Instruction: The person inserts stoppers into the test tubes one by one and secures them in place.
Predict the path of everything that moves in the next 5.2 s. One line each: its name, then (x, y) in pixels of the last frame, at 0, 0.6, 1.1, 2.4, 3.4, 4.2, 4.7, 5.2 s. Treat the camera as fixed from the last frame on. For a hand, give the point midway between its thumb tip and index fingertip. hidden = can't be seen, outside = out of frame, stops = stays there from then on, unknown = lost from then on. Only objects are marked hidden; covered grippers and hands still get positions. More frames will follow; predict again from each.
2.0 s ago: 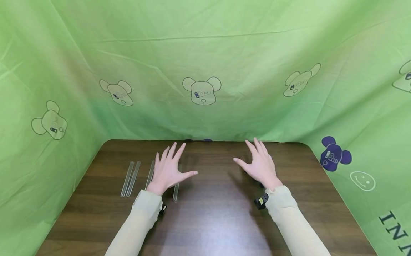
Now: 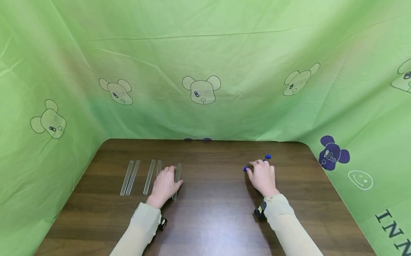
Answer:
clear glass test tube: (177, 181) (177, 181) (178, 181) (179, 174) (186, 170) (192, 172) (195, 172) (199, 171)
blue stopper: (245, 169) (245, 168) (245, 167) (246, 165) (243, 161) (240, 157) (236, 154) (233, 153)
left hand: (190, 175) (190, 176) (190, 177) (190, 171) (198, 168) (205, 169) (207, 170) (210, 172)
right hand: (259, 166) (257, 167) (254, 167) (255, 165) (252, 160) (248, 156) (245, 153) (243, 151)

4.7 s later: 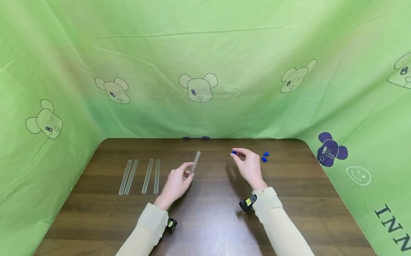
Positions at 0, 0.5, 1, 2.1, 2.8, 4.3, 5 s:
clear glass test tube: (193, 171) (196, 170) (201, 172) (209, 179) stops
blue stopper: (234, 152) (231, 151) (228, 150) (220, 152) (215, 155) (212, 157) (212, 158)
left hand: (205, 168) (208, 171) (213, 173) (222, 179) stops
right hand: (243, 151) (241, 149) (237, 149) (231, 149) (227, 152) (223, 157) (220, 160)

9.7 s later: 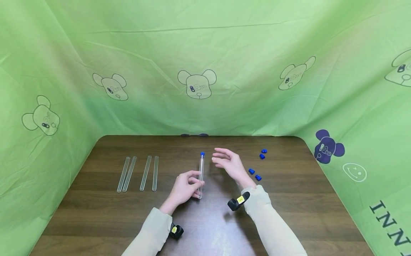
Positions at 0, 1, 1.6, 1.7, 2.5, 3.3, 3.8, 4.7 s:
clear glass test tube: (201, 177) (193, 175) (190, 173) (189, 173) (182, 172) (177, 173) (174, 173) (174, 175)
blue stopper: (202, 154) (193, 152) (190, 151) (189, 151) (181, 151) (176, 153) (174, 154) (174, 156)
left hand: (214, 177) (206, 176) (203, 174) (202, 174) (193, 170) (188, 171) (185, 171) (185, 173)
right hand: (224, 154) (239, 153) (248, 153) (249, 153) (259, 153) (268, 159) (267, 162) (265, 165)

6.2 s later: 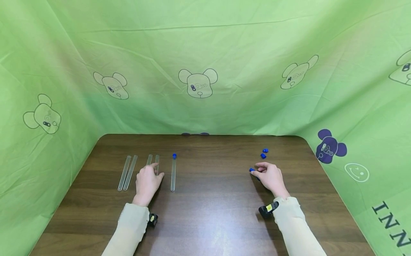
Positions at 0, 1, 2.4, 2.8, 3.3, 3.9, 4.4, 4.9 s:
clear glass test tube: (156, 172) (158, 172) (159, 171) (159, 170) (160, 168) (163, 166) (165, 166) (167, 165)

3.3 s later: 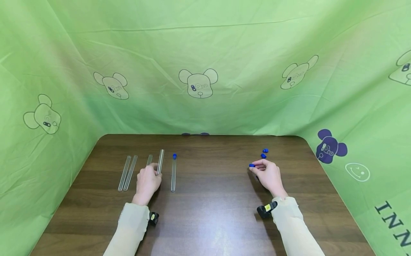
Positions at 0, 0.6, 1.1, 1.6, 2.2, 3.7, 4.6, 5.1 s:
clear glass test tube: (160, 168) (163, 166) (165, 166) (167, 165) (172, 164) (190, 168) (201, 173) (205, 174)
blue stopper: (252, 166) (252, 166) (251, 165) (249, 164) (248, 165) (240, 163) (231, 162) (223, 161)
left hand: (170, 169) (174, 167) (177, 167) (180, 167) (186, 166) (205, 170) (214, 175) (219, 177)
right hand: (262, 165) (262, 166) (261, 165) (260, 164) (259, 164) (251, 161) (242, 160) (234, 159)

